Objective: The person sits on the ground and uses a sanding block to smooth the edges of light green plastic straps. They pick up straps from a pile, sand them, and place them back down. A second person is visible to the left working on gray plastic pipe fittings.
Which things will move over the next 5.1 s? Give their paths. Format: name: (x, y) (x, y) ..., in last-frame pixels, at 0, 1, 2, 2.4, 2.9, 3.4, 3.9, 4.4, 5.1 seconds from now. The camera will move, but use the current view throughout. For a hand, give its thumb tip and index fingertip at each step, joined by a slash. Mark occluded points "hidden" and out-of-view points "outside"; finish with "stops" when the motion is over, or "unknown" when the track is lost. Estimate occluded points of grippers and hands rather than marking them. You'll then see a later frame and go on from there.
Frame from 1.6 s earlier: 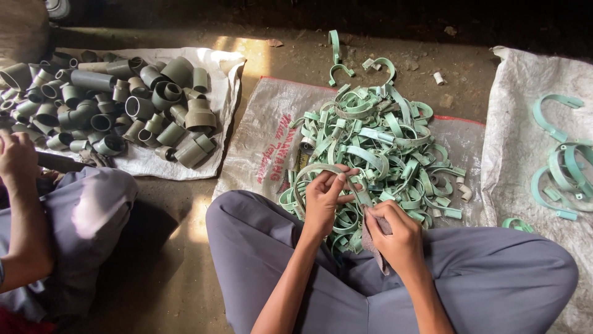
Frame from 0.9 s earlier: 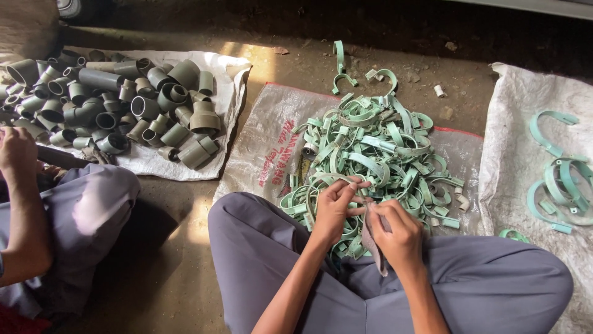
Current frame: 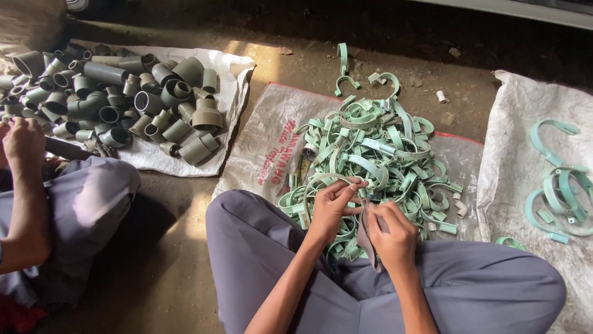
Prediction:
light green curved plastic strap: (334, 176) (336, 174) (341, 177) (353, 185) (351, 178) (367, 176) (375, 173) (387, 172) (388, 170)
pinkish-brown sanding sheet: (366, 234) (369, 238) (382, 243) (361, 242) (364, 242) (364, 247) (363, 240) (368, 240) (371, 237)
left hand: (355, 184)/(360, 187) (346, 176)/(353, 173) (353, 184)/(360, 178) (349, 183)/(361, 173) (346, 187)/(361, 176) (360, 190)/(375, 179) (56, 174)/(60, 155) (254, 218)/(263, 211) (374, 211)/(374, 191)
right hand: (368, 208)/(371, 213) (370, 215)/(373, 218) (384, 215)/(386, 217) (386, 211)/(385, 212) (378, 213)/(379, 213) (375, 216)/(378, 216) (378, 210)/(385, 212) stops

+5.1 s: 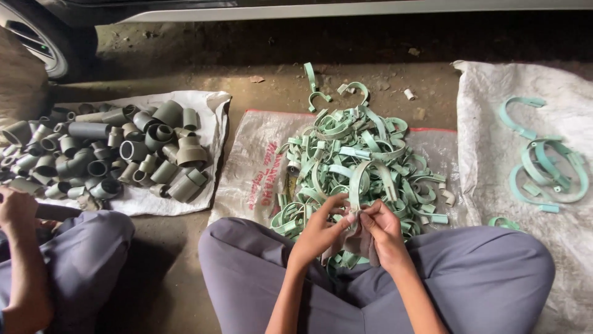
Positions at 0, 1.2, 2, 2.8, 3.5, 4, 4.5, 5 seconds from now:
light green curved plastic strap: (359, 173) (358, 175) (362, 181) (366, 182) (359, 179) (360, 181) (360, 181) (367, 189)
left hand: (352, 216)/(350, 196) (354, 218)/(352, 202) (356, 230)/(351, 211) (355, 229)/(351, 211) (349, 227)/(345, 209) (350, 230)/(346, 212) (350, 230)/(347, 211) (352, 234)/(350, 215)
right hand: (363, 213)/(366, 216) (359, 206)/(358, 207) (359, 207)/(351, 212) (375, 208)/(359, 216) (370, 209)/(354, 216) (367, 218)/(355, 216) (379, 215)/(363, 216) (384, 213)/(368, 212)

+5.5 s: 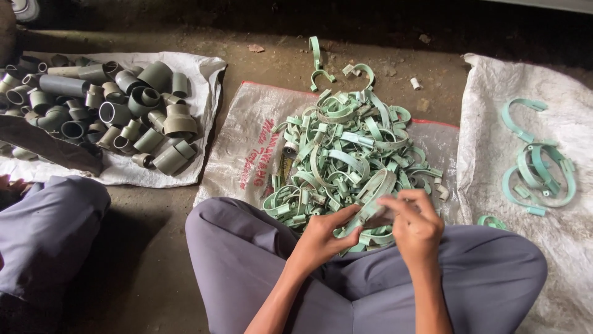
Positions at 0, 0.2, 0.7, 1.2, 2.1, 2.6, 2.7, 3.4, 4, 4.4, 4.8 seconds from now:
light green curved plastic strap: (378, 191) (377, 189) (363, 182) (364, 186) (364, 193) (359, 192) (362, 193) (355, 193) (349, 200) stops
pinkish-brown sanding sheet: (379, 219) (374, 221) (369, 209) (373, 213) (376, 209) (361, 201) (378, 205) (364, 198) (353, 217) (360, 192) (356, 218)
left hand: (359, 228)/(360, 208) (358, 226)/(357, 205) (344, 221)/(344, 199) (346, 221)/(347, 205) (352, 224)/(353, 208) (351, 224)/(351, 209) (352, 224)/(352, 206) (347, 217)/(345, 200) stops
right hand: (391, 197)/(376, 204) (389, 202)/(371, 211) (380, 196)/(362, 194) (382, 193)/(366, 190) (376, 194)/(370, 189) (381, 203)/(363, 199) (387, 199)/(370, 194) (372, 195)/(355, 184) (358, 199)/(344, 190) (370, 195)/(357, 183) (365, 200)/(351, 190)

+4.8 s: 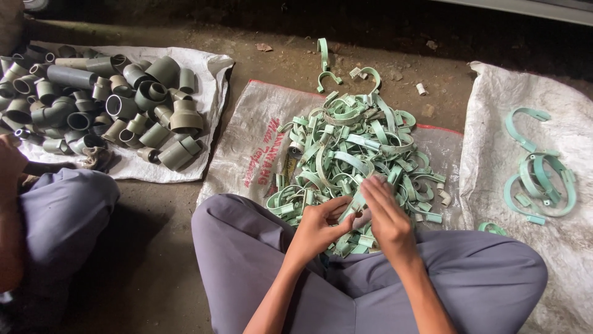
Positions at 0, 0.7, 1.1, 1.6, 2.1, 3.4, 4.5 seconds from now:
light green curved plastic strap: (359, 199) (357, 196) (366, 195) (369, 200) (363, 214) (368, 204) (383, 203)
pinkish-brown sanding sheet: (363, 218) (360, 217) (370, 215) (374, 223) (400, 202) (379, 229) (417, 213)
left hand: (354, 216)/(350, 200) (350, 215)/(349, 200) (355, 221)/(353, 204) (358, 220)/(357, 203) (361, 227)/(360, 205) (356, 222)/(358, 206) (369, 227)/(369, 208)
right hand: (373, 201)/(359, 190) (368, 205)/(364, 186) (378, 200)/(370, 184) (388, 192)/(385, 175) (381, 206)/(371, 192) (396, 201)/(396, 178) (453, 197)/(463, 183)

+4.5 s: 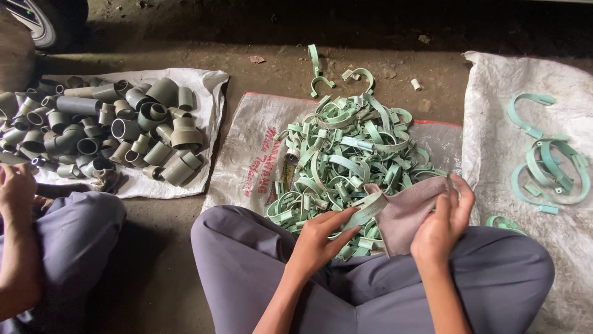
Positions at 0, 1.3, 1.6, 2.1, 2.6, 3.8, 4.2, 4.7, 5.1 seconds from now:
light green curved plastic strap: (369, 206) (359, 203) (355, 204) (353, 201) (353, 204) (356, 203) (356, 207) (359, 208) (353, 206)
pinkish-brown sanding sheet: (408, 213) (381, 212) (379, 211) (375, 206) (382, 241) (384, 235) (383, 240) (388, 233) (382, 240)
left hand: (357, 231)/(355, 212) (348, 225)/(351, 208) stops
right hand: (441, 195)/(450, 180) (376, 205)/(369, 200) (378, 205)/(369, 198) (370, 209)/(366, 194) (379, 203)/(373, 192) (379, 204)/(375, 194) (379, 206)/(367, 201) (385, 208)/(371, 202) (381, 211)/(365, 207)

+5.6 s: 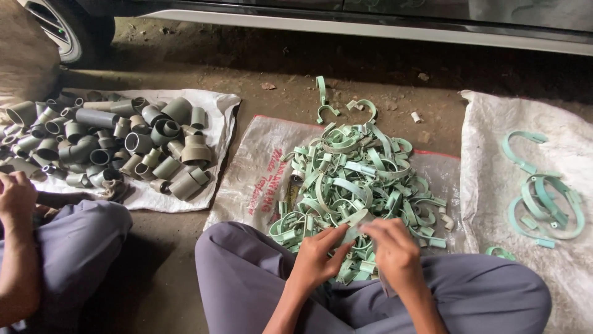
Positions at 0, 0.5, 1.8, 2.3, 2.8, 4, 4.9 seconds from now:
light green curved plastic strap: (357, 224) (358, 228) (357, 226) (357, 227) (356, 227) (357, 207) (363, 204)
pinkish-brown sanding sheet: (382, 264) (374, 224) (374, 249) (386, 222) (357, 246) (359, 240) (362, 231)
left hand: (352, 245)/(349, 230) (352, 246)/(351, 231) (351, 246)/(350, 225) (351, 248)/(352, 231) (349, 247)/(352, 232) (351, 223)/(352, 207) (362, 217)/(359, 214)
right hand: (378, 232)/(364, 227) (377, 234)/(363, 228) (373, 231)/(357, 231) (368, 239)/(354, 234) (360, 242)/(348, 240) (368, 218)/(353, 211) (369, 215)/(360, 204)

